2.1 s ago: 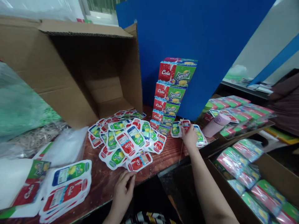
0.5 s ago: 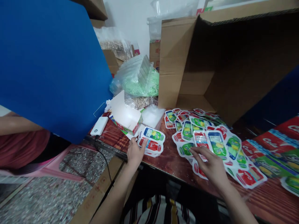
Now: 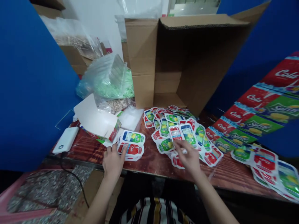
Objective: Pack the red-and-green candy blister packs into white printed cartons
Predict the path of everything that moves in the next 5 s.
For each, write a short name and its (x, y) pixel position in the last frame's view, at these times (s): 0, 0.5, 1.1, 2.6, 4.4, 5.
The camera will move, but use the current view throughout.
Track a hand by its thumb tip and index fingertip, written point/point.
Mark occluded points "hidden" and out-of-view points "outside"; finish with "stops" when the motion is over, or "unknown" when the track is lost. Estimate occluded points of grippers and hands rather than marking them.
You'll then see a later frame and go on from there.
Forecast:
red-and-green candy blister pack: (183, 136) (182, 138) (183, 166) (162, 164) (166, 169) (168, 170)
red-and-green candy blister pack: hidden hidden (195, 134) (195, 134) (193, 137) (190, 139)
left hand: (125, 146)/(117, 145) (130, 143)/(117, 142) (185, 177)/(182, 160) (164, 163)/(160, 157) (166, 164)/(165, 161) (169, 166)/(166, 161)
right hand: (175, 146)/(172, 144) (179, 134)/(191, 127) (194, 162)/(193, 165) unknown

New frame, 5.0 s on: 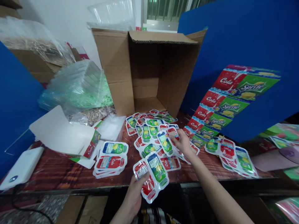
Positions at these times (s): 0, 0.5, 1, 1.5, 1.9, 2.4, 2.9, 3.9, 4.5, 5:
stack of red-and-green candy blister packs: (111, 158) (111, 158) (111, 158) (111, 158) (111, 158) (111, 158) (111, 158) (111, 158) (113, 159) (114, 165)
red-and-green candy blister pack: (151, 177) (151, 178) (152, 178) (152, 178) (151, 179) (151, 178) (149, 172) (137, 180) hidden hidden
red-and-green candy blister pack: (170, 140) (174, 145) (172, 137) (173, 139) (173, 140) (173, 140) (172, 140) (137, 168) (111, 156) hidden
left hand: (150, 172)/(149, 167) (150, 173)/(149, 169) (152, 174)/(150, 169) (151, 173)/(149, 168) (151, 173)/(149, 169) (150, 173)/(149, 168) (148, 168)/(147, 164) (134, 169)/(133, 160) (100, 169)/(103, 174) (105, 165)/(103, 167)
right hand: (170, 136)/(173, 136) (174, 138)/(177, 137) (175, 132)/(179, 130) unknown

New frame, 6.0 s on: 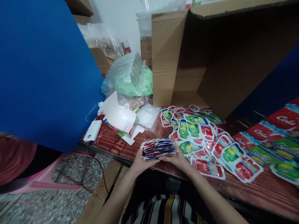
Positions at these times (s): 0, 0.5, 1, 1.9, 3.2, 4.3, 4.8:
right hand: (161, 159)/(164, 141) (171, 164)/(184, 146) (176, 162)/(179, 161) (176, 165)/(178, 159) (170, 159)/(172, 154) (168, 159)/(172, 142) (169, 157)/(170, 143)

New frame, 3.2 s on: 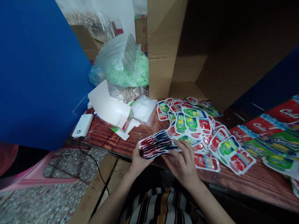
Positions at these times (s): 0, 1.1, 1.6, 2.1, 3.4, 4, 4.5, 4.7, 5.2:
stack of red-and-green candy blister packs: (158, 144) (158, 147) (157, 147) (158, 147) (149, 149) (150, 147) (149, 147) (148, 147) (146, 148)
red-and-green candy blister pack: (224, 142) (224, 142) (224, 142) (224, 142) (224, 149) (219, 149) (215, 150) (214, 148) (225, 172)
left hand: (155, 155)/(148, 141) (156, 157)/(149, 142) (157, 158)/(150, 140) (154, 154)/(150, 141) (138, 147)/(142, 142) (141, 147)/(143, 141) (138, 148)/(144, 141) (137, 148)/(143, 142) (136, 150)/(143, 144)
right hand: (167, 156)/(169, 151) (164, 155)/(169, 138) (165, 153)/(167, 139) (164, 153)/(166, 145) (229, 147)/(222, 137) (223, 159)/(236, 141) (224, 153)/(230, 134) (221, 151)/(227, 130) (238, 163)/(244, 162)

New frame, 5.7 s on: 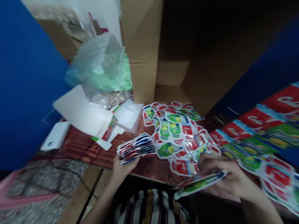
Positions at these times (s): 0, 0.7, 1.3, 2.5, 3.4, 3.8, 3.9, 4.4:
stack of red-and-green candy blister packs: (136, 148) (134, 146) (136, 148) (135, 146) (138, 147) (141, 152) (141, 156) (140, 157)
red-and-green candy blister pack: (199, 185) (131, 160) (138, 158) hidden hidden hidden hidden hidden
red-and-green candy blister pack: (178, 119) (178, 119) (176, 120) (139, 159) (141, 157) hidden hidden hidden
left hand: (132, 159)/(129, 150) (136, 174)/(131, 148) (137, 162)/(133, 150) (134, 156)/(132, 143) (139, 172)/(132, 146) (139, 167)/(134, 150) stops
right hand: (202, 179)/(197, 177) (141, 158)/(133, 154) (172, 120)/(170, 114) (151, 170)/(147, 171) (143, 172)/(134, 167) (147, 161)/(159, 138) (146, 166)/(156, 132) (144, 163)/(141, 146)

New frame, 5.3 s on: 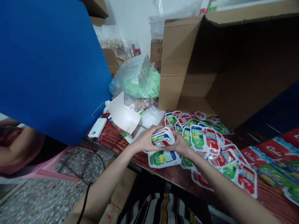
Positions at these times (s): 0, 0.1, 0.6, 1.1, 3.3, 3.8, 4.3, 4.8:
stack of red-and-green candy blister packs: (163, 139) (163, 138) (165, 137) (163, 143) (151, 130) (164, 154) (142, 128) (145, 131)
white printed carton: (125, 118) (125, 118) (125, 118) (125, 118) (125, 118) (144, 128) (144, 138) (144, 137)
left hand: (162, 150)/(164, 127) (163, 145)/(161, 123) (162, 148)/(155, 140) (158, 144)/(150, 134) unknown
right hand: (164, 149)/(164, 135) (164, 147)/(166, 136) (167, 140)/(172, 132) (165, 151)/(168, 137) (155, 133)/(154, 129) (169, 154)/(168, 146) (147, 126)/(147, 127) (146, 129)/(150, 124)

